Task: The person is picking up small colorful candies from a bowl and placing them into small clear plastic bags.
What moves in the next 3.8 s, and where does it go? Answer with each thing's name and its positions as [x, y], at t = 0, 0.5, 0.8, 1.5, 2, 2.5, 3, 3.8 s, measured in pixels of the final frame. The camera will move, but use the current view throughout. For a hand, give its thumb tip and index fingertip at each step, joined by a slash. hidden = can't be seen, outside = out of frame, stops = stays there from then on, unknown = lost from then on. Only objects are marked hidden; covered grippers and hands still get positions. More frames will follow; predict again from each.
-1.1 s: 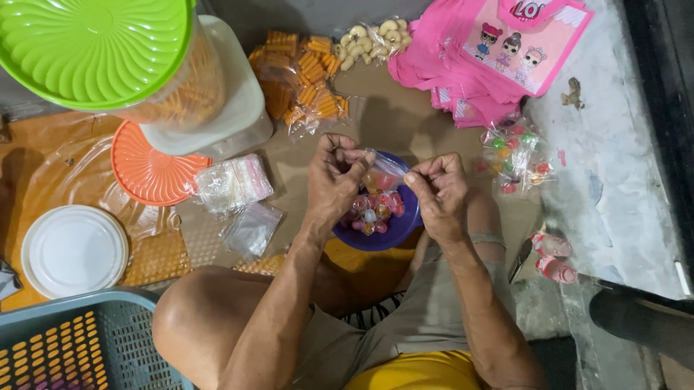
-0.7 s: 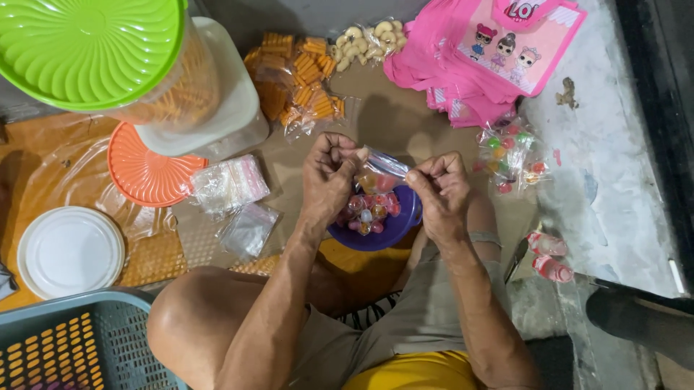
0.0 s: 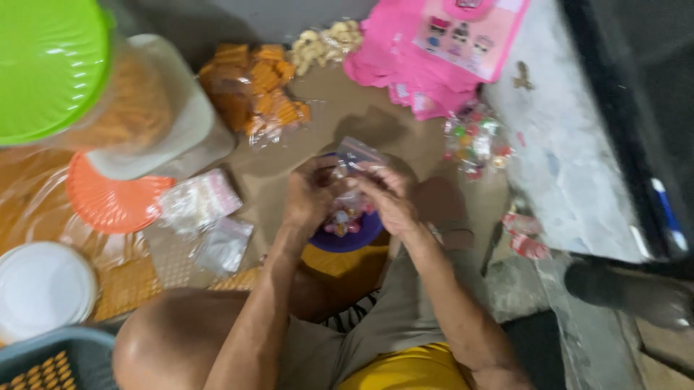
small clear bag filled with candies: [356, 169] [457, 146] [448, 152] stops
empty small clear plastic bag: [221, 246] [221, 246] [221, 246] [220, 240] [223, 241] [216, 243] [216, 242] [198, 247]
left hand: [360, 183]/[343, 163] [379, 194]/[344, 159] [207, 226]/[188, 196] [251, 242]/[239, 238] [243, 251]/[239, 243] [223, 245]/[216, 243] [227, 248]/[219, 257] [195, 259]/[191, 267]
right hand: [353, 177]/[356, 163] [462, 151]/[473, 158] [471, 195]/[469, 196] [472, 199]/[470, 204] [469, 200]/[467, 205] [479, 200]/[480, 203] [443, 196]/[445, 186] [423, 194]/[426, 184]

